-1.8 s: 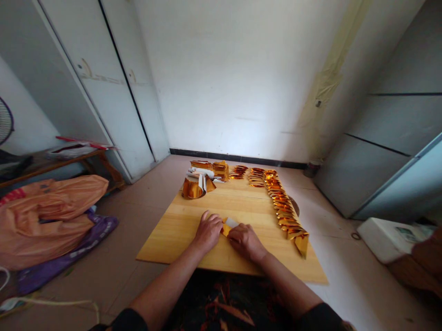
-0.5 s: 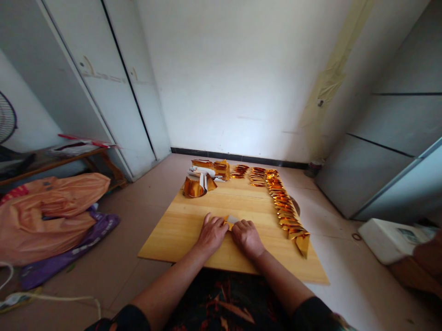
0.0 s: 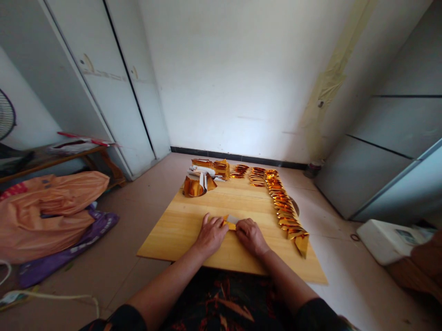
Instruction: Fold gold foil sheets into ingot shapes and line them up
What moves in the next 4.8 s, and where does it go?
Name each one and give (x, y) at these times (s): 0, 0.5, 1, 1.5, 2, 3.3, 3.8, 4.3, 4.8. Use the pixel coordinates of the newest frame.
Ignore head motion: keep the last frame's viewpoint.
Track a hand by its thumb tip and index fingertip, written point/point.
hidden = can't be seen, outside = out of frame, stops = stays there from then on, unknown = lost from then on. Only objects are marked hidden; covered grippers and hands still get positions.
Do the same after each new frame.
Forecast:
gold foil sheet: (231, 223) (229, 224) (228, 223) (228, 223) (229, 223) (222, 228) stops
left hand: (225, 230)/(227, 230) (224, 235)/(227, 232) (224, 237)/(228, 231) (225, 238)/(231, 231) (226, 238)/(231, 232) (217, 232)/(221, 228) (219, 233)/(225, 220) stops
right hand: (238, 229)/(237, 232) (235, 225)/(234, 227) (233, 224)/(234, 226) (235, 224)/(234, 224) (236, 227)/(235, 222) (223, 235)/(222, 236) (226, 234)/(219, 236) (223, 231)/(220, 233) (223, 230)/(221, 232)

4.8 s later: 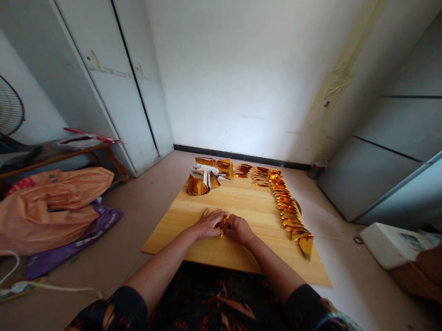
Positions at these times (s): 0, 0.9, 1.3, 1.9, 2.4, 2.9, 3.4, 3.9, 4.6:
gold foil sheet: (224, 226) (227, 225) (228, 223) (222, 223) (225, 219) (227, 216) (227, 214) stops
left hand: (222, 232)/(228, 219) (224, 232)/(227, 219) (225, 228)/(227, 218) (216, 227)/(221, 224) (217, 221)/(221, 220) (221, 219)/(221, 219) (221, 218)/(220, 222) (218, 216)/(221, 217) (218, 211)/(222, 207)
right hand: (226, 229)/(224, 231) (233, 230)/(228, 229) (230, 232)/(228, 234) (226, 230)/(228, 232) (229, 226)/(230, 227) (232, 219)/(234, 221) (233, 219)/(233, 219) (235, 214)/(232, 214) (236, 211)/(236, 213)

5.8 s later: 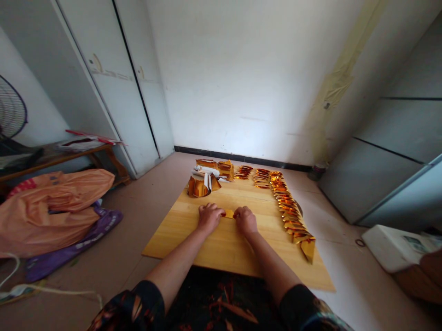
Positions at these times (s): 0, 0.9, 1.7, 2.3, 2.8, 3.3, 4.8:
left hand: (220, 214)/(225, 215) (220, 220)/(226, 219) (226, 215)/(228, 216) (230, 217)/(231, 218) (229, 216)/(232, 216) (228, 214)/(231, 208) (226, 214)/(226, 215)
right hand: (239, 215)/(235, 217) (227, 216)/(234, 210) (240, 216)/(235, 216) (244, 211)/(242, 211) (244, 213)/(241, 212) (235, 211)/(238, 203) (234, 212)/(236, 202)

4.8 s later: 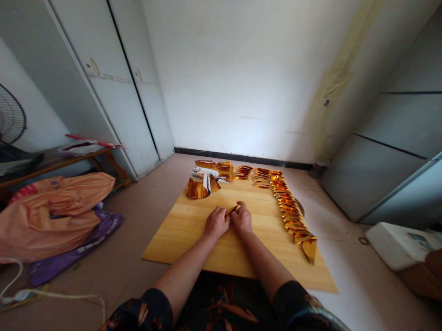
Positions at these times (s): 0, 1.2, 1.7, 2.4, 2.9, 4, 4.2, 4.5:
gold foil sheet: (233, 210) (234, 208) (234, 208) (234, 211) (234, 214) (243, 187) (241, 185) (240, 183)
right hand: (235, 213)/(236, 203) (236, 210)/(239, 202) (232, 209)/(238, 201) (237, 208)/(240, 202) (240, 213)/(238, 211) (247, 186)/(248, 189) (246, 183)/(246, 187) (245, 182)/(245, 185)

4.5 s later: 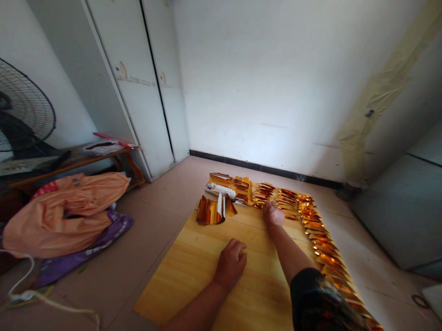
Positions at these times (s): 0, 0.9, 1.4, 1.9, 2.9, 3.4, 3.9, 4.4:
gold foil sheet: hidden hidden hidden hidden (221, 206) (222, 224) (249, 235) (258, 259)
left hand: (242, 255)/(247, 249) (241, 257)/(247, 254) (239, 257)/(246, 255) (236, 246)/(239, 243) (221, 212)/(221, 218) (222, 225)/(219, 222) (246, 244)/(243, 243) (264, 272)/(262, 258)
right hand: (266, 204)/(266, 208) (265, 203)/(265, 204) (264, 203)/(265, 203) (266, 210)/(263, 207) (255, 262)/(251, 264) (254, 260)/(251, 263) (267, 259)/(258, 253) (270, 254)/(274, 242)

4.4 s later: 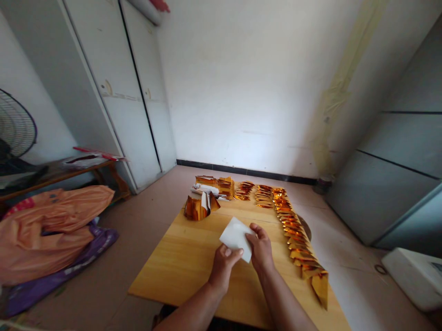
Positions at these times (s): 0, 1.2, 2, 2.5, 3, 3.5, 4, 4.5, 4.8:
gold foil sheet: (237, 239) (232, 259) (233, 248) (229, 245) (228, 244) (230, 244) (229, 243) stops
left hand: (240, 245)/(240, 238) (223, 253)/(231, 247) (226, 250)/(225, 255) (219, 248)/(224, 233) (218, 248)/(227, 241) (228, 259)/(234, 248) (228, 260)/(235, 244) (227, 261)/(234, 242) (222, 260)/(231, 246)
right hand: (247, 234)/(251, 226) (232, 285)/(230, 283) (241, 257)/(239, 249) (238, 233)/(237, 236) (237, 238)/(237, 238) (240, 236)/(238, 236) (239, 239)/(237, 237) stops

